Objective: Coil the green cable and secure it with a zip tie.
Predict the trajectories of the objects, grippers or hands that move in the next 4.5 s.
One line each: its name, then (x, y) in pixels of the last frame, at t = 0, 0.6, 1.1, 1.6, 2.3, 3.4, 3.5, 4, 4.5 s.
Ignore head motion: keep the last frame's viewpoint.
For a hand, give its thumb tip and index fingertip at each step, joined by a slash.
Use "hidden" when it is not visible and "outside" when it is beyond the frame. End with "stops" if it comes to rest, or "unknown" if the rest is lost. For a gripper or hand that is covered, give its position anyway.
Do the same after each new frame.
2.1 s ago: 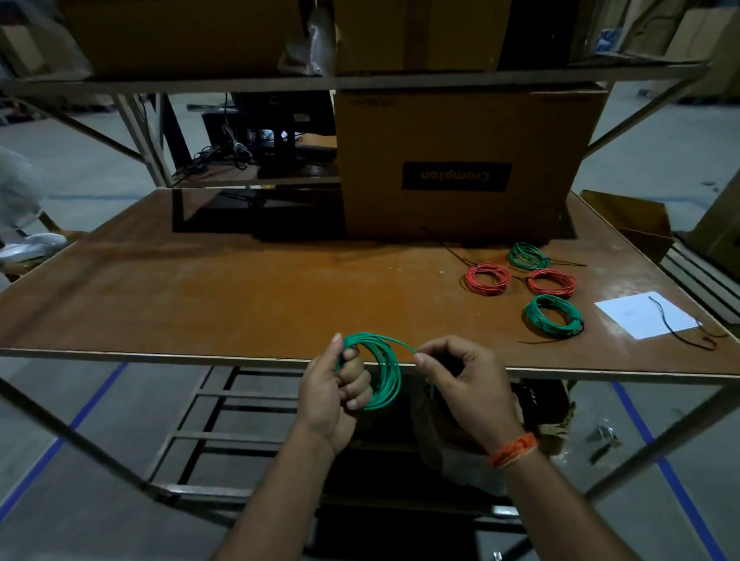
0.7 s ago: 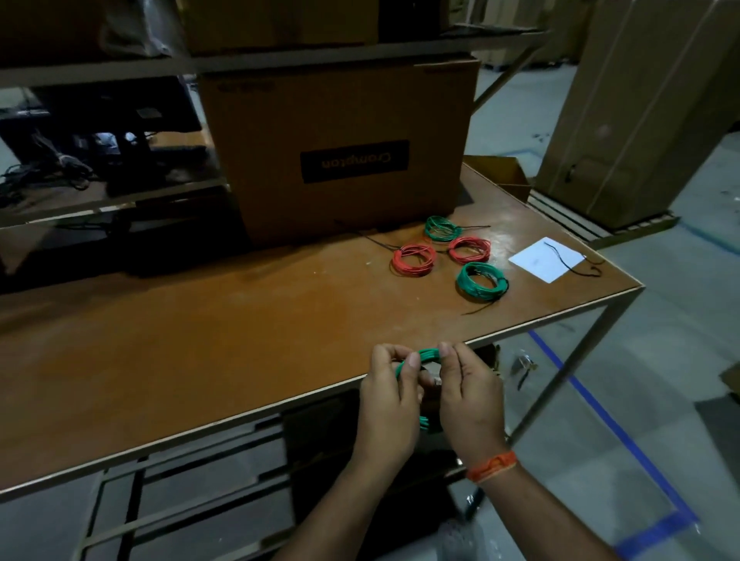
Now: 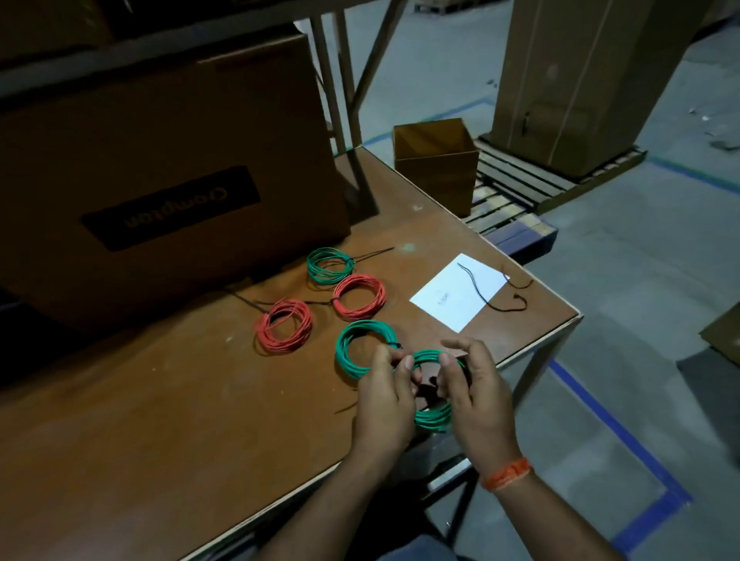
green cable coil: (431, 390) (441, 359) (432, 347) (435, 350) (425, 345) (441, 346) stops
black zip tie: (486, 300) (486, 300) (486, 300) (486, 300) (486, 300) (486, 300) (486, 300) (486, 300) (470, 302)
left hand: (405, 358)/(412, 363) (430, 331)/(435, 331) (408, 324)/(415, 326) (414, 325)/(421, 329) (402, 322)/(410, 326) (421, 324)/(432, 303) (421, 326)/(434, 307) (420, 321)/(434, 312) (421, 323)/(434, 315)
right hand: (444, 355)/(440, 347) (456, 329)/(444, 320) (488, 311)/(470, 309) (480, 321)/(476, 309) (466, 346)/(457, 344) (457, 341)/(449, 340) (454, 340)/(461, 291) (453, 327)/(440, 317) (491, 309)/(485, 306)

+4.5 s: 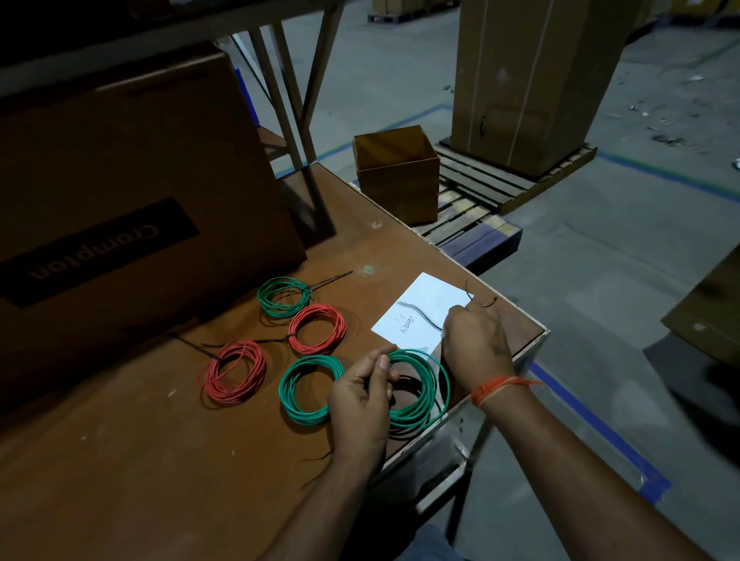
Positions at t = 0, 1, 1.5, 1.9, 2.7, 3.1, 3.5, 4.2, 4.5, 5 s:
green cable coil: (407, 389) (410, 391) (420, 386) (426, 385) (425, 390) (425, 394) (423, 401) (428, 404) (431, 408) (434, 410)
black zip tie: (435, 325) (404, 348) (429, 371) (420, 340) (427, 318) (419, 330) (412, 342) (413, 343) (417, 345) (424, 347)
left hand: (382, 358)/(396, 348) (388, 358)/(404, 356) (407, 343)/(418, 336) (415, 339)/(417, 356) (414, 343)/(428, 359) (409, 342)/(406, 376) (409, 343)/(414, 376) (412, 344)/(423, 373) (417, 348)/(429, 369) (425, 351)/(435, 364)
right hand: (457, 331)/(451, 329) (421, 375)/(422, 377) (438, 370)/(437, 372) (439, 368)/(444, 371) (432, 331)/(429, 346) (430, 333)/(427, 345) (421, 337)/(423, 351) (422, 338)/(434, 365) (428, 333)/(438, 358) (424, 324)/(446, 360)

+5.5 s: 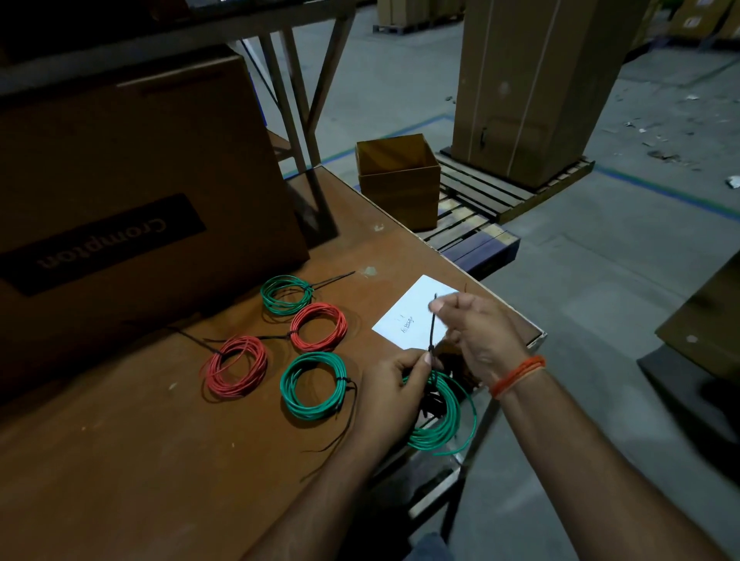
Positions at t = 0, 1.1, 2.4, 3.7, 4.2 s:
green cable coil: (432, 412) (419, 393) (422, 396) (388, 366) (391, 361)
black zip tie: (432, 332) (419, 319) (429, 312) (367, 313) (361, 311)
left hand: (427, 355)/(437, 373) (400, 337)/(419, 346) (423, 350)/(430, 366) (370, 324)/(384, 337) (369, 322)/(385, 331)
right hand: (431, 305)/(434, 310) (412, 333)/(412, 337) (432, 298)/(437, 307) (429, 348)/(428, 341) (407, 338)/(409, 315)

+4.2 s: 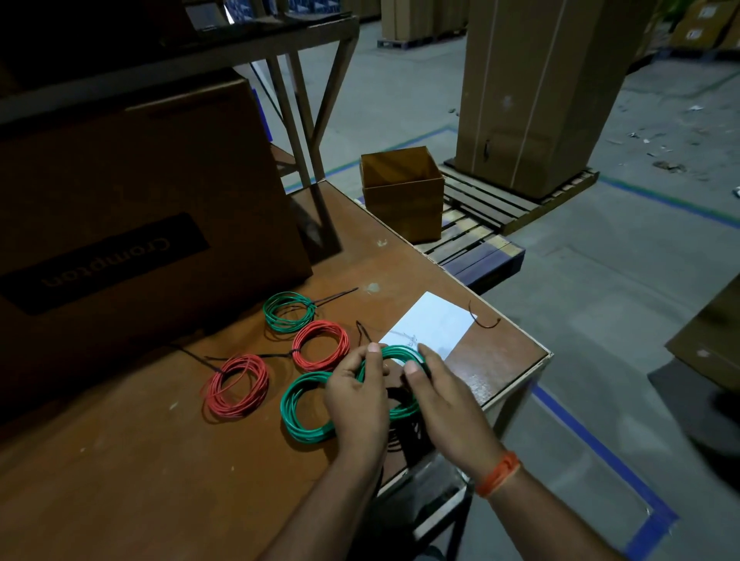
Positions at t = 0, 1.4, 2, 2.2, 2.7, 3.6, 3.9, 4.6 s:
green cable coil: (393, 383) (345, 423) (229, 470) (232, 464) (196, 486) (168, 549) (202, 498) (201, 485)
black zip tie: (363, 332) (326, 304) (168, 447) (153, 454) (109, 473) (94, 516) (115, 493) (151, 441)
left hand: (371, 343)/(387, 352) (323, 366)/(336, 391) (194, 455)/(214, 473) (203, 462)/(200, 481) (139, 496)/(144, 485) outside outside/(111, 537) (188, 480)/(170, 442)
right hand: (410, 360)/(412, 336) (323, 326)/(322, 339) (239, 437)/(231, 426) (246, 421)/(244, 417) (192, 484)/(218, 459) (165, 559)/(115, 492) outside/(186, 512) (238, 449)/(236, 428)

